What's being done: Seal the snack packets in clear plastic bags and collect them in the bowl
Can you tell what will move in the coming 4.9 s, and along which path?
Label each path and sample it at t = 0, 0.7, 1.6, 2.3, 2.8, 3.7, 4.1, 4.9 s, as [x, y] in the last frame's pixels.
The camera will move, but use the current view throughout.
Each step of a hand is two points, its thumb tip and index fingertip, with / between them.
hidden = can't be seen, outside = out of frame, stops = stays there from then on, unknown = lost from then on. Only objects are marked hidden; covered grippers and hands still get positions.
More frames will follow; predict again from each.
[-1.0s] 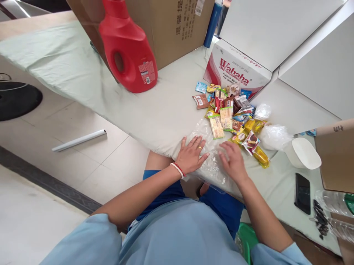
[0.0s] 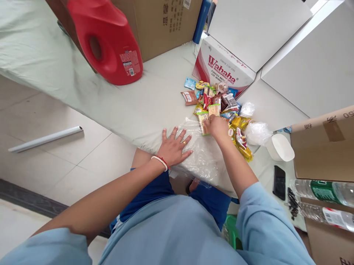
clear plastic bag: [204, 155] [202, 154] [203, 158] [202, 161] [203, 162] [193, 155] [196, 156] [201, 147]
green-edged cracker packet: [204, 122] [209, 123] hidden [201, 152] [201, 151] [196, 147] stops
green-edged cracker packet: [214, 111] [215, 115] hidden [205, 145] [210, 143] [196, 145] stops
left hand: [191, 151]/[192, 137] [192, 151]/[192, 137] [192, 150]/[191, 135] [187, 146]/[190, 135] [187, 146]/[191, 135] [177, 141]/[180, 127] [165, 163]/[181, 161] [171, 156]/[185, 148]
right hand: [206, 121]/[210, 122] [212, 117]/[218, 114] unknown

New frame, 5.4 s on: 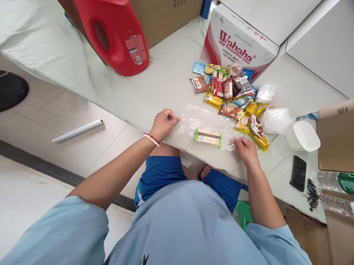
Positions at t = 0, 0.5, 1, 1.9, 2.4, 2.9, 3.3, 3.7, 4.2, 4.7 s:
clear plastic bag: [207, 131] [207, 131] [209, 131] [216, 137] [204, 134] [200, 135] [206, 138] [213, 139] [208, 139] [203, 133]
green-edged cracker packet: [209, 138] [208, 138] [214, 139] [214, 139] [201, 136] [204, 137] [205, 136] [210, 136] [207, 137] [203, 132]
left hand: [180, 118]/[174, 121] [185, 130]/[186, 123] [208, 139]/[215, 134] [209, 138]/[212, 135] [194, 127]/[194, 121] [182, 114]/[180, 111] [192, 134]/[188, 129] [207, 134]/[208, 133] [204, 144]/[212, 134] [201, 142]/[208, 134]
right hand: [235, 137]/[235, 146] [233, 138]/[234, 147] [233, 138]/[233, 147] [215, 117]/[216, 118] [206, 140]/[199, 136] [205, 146]/[196, 138] [202, 149]/[197, 139] [203, 151]/[198, 143] [227, 145]/[226, 144] [211, 135]/[208, 136]

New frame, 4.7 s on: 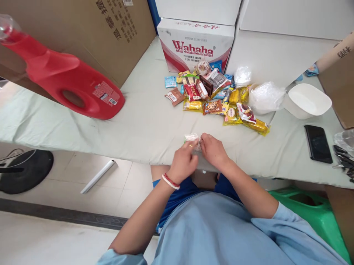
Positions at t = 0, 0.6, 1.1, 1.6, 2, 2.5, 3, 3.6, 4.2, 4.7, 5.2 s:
clear plastic bag: [195, 141] [220, 148] [254, 139] hidden hidden hidden [295, 98] stops
green-edged cracker packet: [194, 140] [220, 147] [254, 139] hidden hidden hidden [295, 98] stops
green-edged cracker packet: [194, 140] [220, 147] [254, 139] hidden hidden hidden hidden hidden hidden hidden hidden
clear plastic bag: [242, 76] [242, 76] [242, 76] [242, 76] [242, 76] [245, 77] [219, 159] [214, 167] [214, 168] [209, 170] [206, 163]
left hand: [194, 152]/[198, 141] [219, 161]/[229, 154] [212, 156]/[216, 144] [194, 146]/[195, 141] [193, 147]/[195, 142] [194, 147]/[196, 143] [200, 157]/[203, 157] [215, 171]/[209, 170] [218, 180]/[209, 164] [197, 157]/[197, 163] [184, 154]/[184, 160]
right hand: [201, 141]/[200, 142] [233, 147]/[224, 152] [265, 146]/[266, 139] unknown

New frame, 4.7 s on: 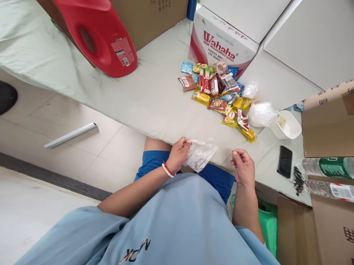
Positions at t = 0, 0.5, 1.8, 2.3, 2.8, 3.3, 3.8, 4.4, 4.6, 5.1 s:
clear plastic bag: [200, 155] [200, 147] [193, 140] [196, 144] [196, 140] [202, 136] [203, 133] [201, 133] [201, 134] [201, 143]
brown-orange snack packet: [218, 105] [218, 105] [218, 105] [218, 105] [218, 105] [218, 105] [216, 104] [225, 103] [228, 100] [203, 123]
yellow snack packet with dark stripe: hidden hidden hidden hidden hidden hidden hidden hidden [220, 112] [201, 136]
left hand: [194, 140]/[191, 146] [184, 134]/[180, 140] [202, 149]/[197, 152] [194, 145]/[192, 150] [170, 133]/[172, 131] [193, 132]/[197, 123] [195, 134]/[196, 123] [195, 133]/[196, 123] [194, 133]/[196, 122] [194, 133]/[195, 120]
right hand: [231, 151]/[231, 151] [224, 149]/[225, 148] [202, 167]/[198, 167] [206, 140]/[207, 142] [221, 137]/[222, 140] [228, 144]/[228, 146] [216, 109]/[216, 100] [226, 109]/[226, 100] [223, 110]/[224, 102] [203, 134]/[203, 124]

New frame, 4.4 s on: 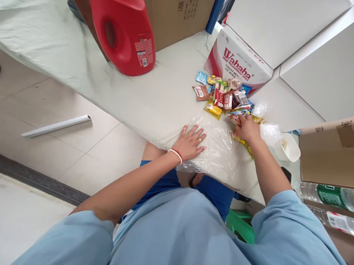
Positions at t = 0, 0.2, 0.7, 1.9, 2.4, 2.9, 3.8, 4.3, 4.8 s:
clear plastic bag: [213, 147] [213, 149] [211, 158] [209, 157] [208, 159] [208, 158] [213, 148] [213, 144] [212, 143]
brown-orange snack packet: [236, 119] [244, 119] [215, 137] [210, 141] [203, 145] [205, 146] [213, 150] [212, 150] [209, 149]
yellow snack packet with dark stripe: hidden [235, 129] [213, 150] [219, 143] [209, 145] [212, 146] stops
left hand: [206, 146]/[207, 136] [205, 145]/[207, 134] [204, 146]/[206, 132] [203, 143]/[206, 130] [200, 141]/[204, 130] [196, 139]/[202, 131] [191, 142]/[190, 147] [197, 136]/[193, 139] [193, 126]/[191, 128]
right hand: [237, 125]/[238, 117] [238, 128]/[238, 119] [214, 149]/[214, 137] [216, 150]/[216, 138] [210, 152]/[208, 139] [211, 153]/[212, 136] [232, 159]/[229, 159] [230, 144]/[230, 148] [229, 140]/[231, 134]

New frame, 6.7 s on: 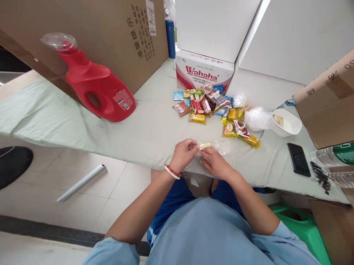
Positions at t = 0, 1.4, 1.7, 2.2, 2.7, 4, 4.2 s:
clear plastic bag: [206, 148] [207, 145] [222, 153] hidden hidden hidden [276, 121]
brown-orange snack packet: hidden [208, 148] [222, 151] hidden hidden hidden [276, 121]
clear plastic bag: [240, 100] [240, 100] [240, 100] [240, 100] [240, 100] [241, 100] [234, 105]
left hand: [198, 147]/[199, 146] [203, 147]/[201, 145] [225, 176]/[232, 174] [194, 150]/[195, 150] [195, 151]/[196, 150] [192, 153]/[195, 153] [192, 152]/[195, 153]
right hand: [201, 162]/[196, 157] [210, 147]/[209, 144] [228, 154]/[224, 151] unknown

